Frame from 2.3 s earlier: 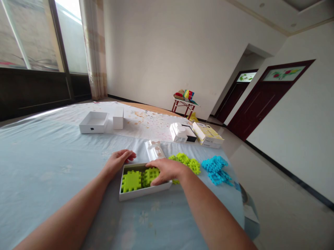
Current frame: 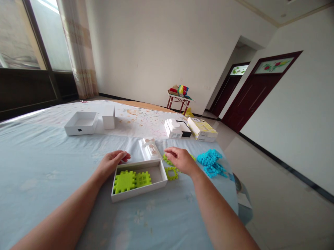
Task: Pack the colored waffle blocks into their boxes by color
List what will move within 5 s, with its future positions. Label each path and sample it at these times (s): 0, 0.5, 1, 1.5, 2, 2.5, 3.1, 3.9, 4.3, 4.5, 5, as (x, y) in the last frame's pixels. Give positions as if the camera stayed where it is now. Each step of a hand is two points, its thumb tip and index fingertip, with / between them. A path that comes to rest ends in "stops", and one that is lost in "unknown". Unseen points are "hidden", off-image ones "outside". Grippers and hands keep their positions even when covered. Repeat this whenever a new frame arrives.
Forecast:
stack of green waffle blocks: hidden (172, 173) (180, 165) (180, 163) (175, 156) (171, 157) (174, 157) (144, 176) (143, 177) stops
right hand: (167, 157)/(163, 153) (170, 181)/(166, 171) (185, 154)/(184, 161) (174, 169)/(181, 159) (172, 158)/(178, 150) (171, 157)/(175, 150) (172, 161)/(174, 150) (144, 191)/(136, 167) (144, 187)/(140, 168) (143, 186)/(140, 170) (146, 176)/(145, 166)

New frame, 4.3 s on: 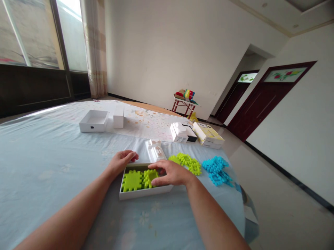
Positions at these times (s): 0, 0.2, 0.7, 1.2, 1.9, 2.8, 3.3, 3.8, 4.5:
left hand: (137, 153)/(139, 159) (138, 153)/(139, 160) (138, 152)/(139, 159) (139, 153)/(139, 159) (140, 167)/(146, 160) (129, 149)/(135, 150) (131, 150)/(136, 150) stops
right hand: (153, 187)/(148, 168) (151, 186)/(148, 170) (154, 177)/(153, 166) (147, 184)/(152, 171) (146, 186)/(152, 172) (193, 170)/(193, 159) (196, 158)/(196, 148) (192, 155)/(195, 150) (183, 159)/(188, 154)

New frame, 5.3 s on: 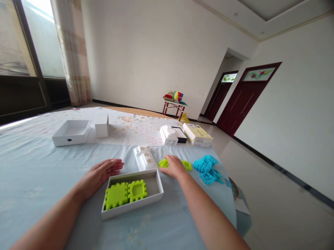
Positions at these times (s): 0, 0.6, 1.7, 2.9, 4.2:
stack of green waffle blocks: (168, 165) (165, 167) (175, 170) (173, 175) (172, 182)
right hand: (161, 169)/(164, 158) (162, 174)/(161, 159) (171, 171)/(169, 159) (172, 183)/(167, 166) (170, 197)/(166, 171)

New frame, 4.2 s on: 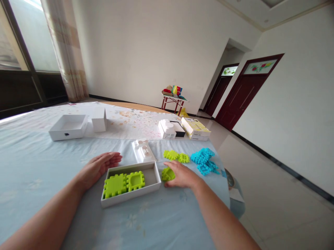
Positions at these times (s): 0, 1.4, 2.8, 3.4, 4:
stack of green waffle blocks: (169, 174) (153, 164) (150, 171) stops
left hand: (115, 155)/(120, 155) (116, 155)/(120, 155) (129, 177)/(134, 165) stops
right hand: (166, 187)/(163, 163) (157, 174)/(146, 155) (154, 181)/(142, 160) (152, 167)/(149, 162) (153, 179)/(151, 166)

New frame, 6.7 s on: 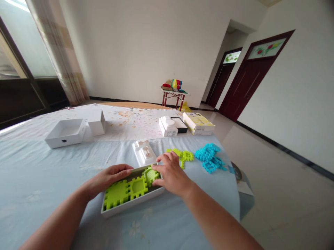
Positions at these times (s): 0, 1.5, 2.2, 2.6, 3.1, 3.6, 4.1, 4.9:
small bunch of green waffle blocks: (175, 153) (172, 153) (172, 153) (170, 153) (174, 148) (177, 148) (174, 155) (131, 173)
left hand: (134, 170)/(138, 174) (116, 158)/(123, 159) (117, 158)/(123, 159) (116, 159)/(122, 158) (115, 159)/(122, 159) (118, 160)/(123, 160) (121, 165)/(126, 164) (118, 183)/(128, 172)
right hand: (152, 186)/(150, 171) (176, 157)/(175, 150) (177, 149)/(176, 147) (165, 155)/(173, 150) (172, 150)/(173, 146) (178, 150)/(178, 145) (174, 157)/(173, 151) (134, 176)/(128, 172)

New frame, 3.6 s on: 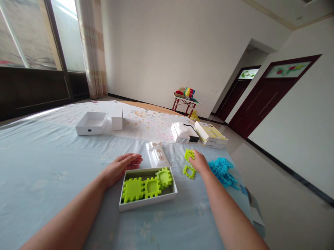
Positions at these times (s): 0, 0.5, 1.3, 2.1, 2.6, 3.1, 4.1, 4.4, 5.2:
small bunch of green waffle blocks: (189, 156) (186, 162) (149, 171) (140, 174) stops
green waffle block frame: (189, 172) (189, 172) (189, 172) (189, 172) (189, 172) (189, 172) (189, 172) (191, 171) (197, 165)
left hand: (138, 156)/(142, 157) (140, 161)/(144, 162) (138, 178)/(145, 169) (136, 173)/(142, 169) (139, 173)/(144, 171) (138, 171)/(144, 168) (140, 168)/(145, 166) (135, 158)/(140, 157) (134, 158)/(139, 157)
right hand: (191, 157)/(190, 153) (187, 164)/(185, 158) (151, 175)/(147, 169) (148, 175)/(146, 173) (140, 178)/(137, 171) (145, 177)/(142, 175) (182, 159)/(180, 157) (188, 178)/(189, 168) (200, 165)/(200, 165)

